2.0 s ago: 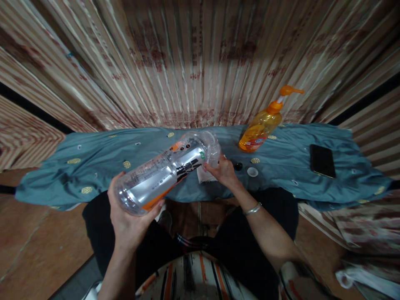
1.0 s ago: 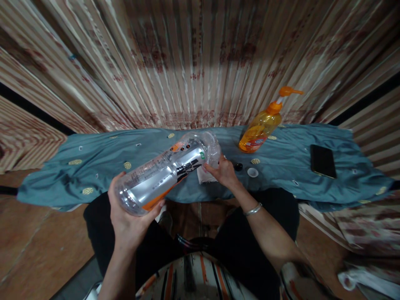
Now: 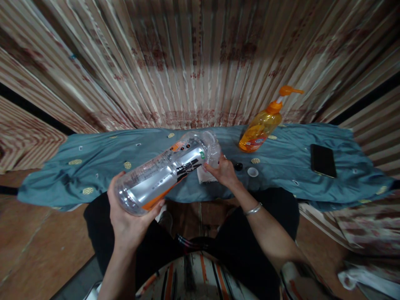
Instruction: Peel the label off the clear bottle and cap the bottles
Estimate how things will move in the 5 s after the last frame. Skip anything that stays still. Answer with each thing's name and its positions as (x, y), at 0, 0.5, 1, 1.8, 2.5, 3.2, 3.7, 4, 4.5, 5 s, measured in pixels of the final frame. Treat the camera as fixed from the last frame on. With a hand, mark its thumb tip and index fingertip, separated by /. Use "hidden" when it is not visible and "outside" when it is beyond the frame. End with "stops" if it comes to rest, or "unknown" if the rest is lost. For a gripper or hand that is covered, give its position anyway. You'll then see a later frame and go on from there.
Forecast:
right hand: (205, 164)/(211, 156) (205, 164)/(211, 156) (205, 164)/(210, 155) (205, 164)/(211, 156) (204, 164)/(210, 156) (204, 164)/(210, 156) (204, 164)/(210, 156) (204, 164)/(210, 156) (202, 165)/(214, 148) (205, 160)/(216, 143)

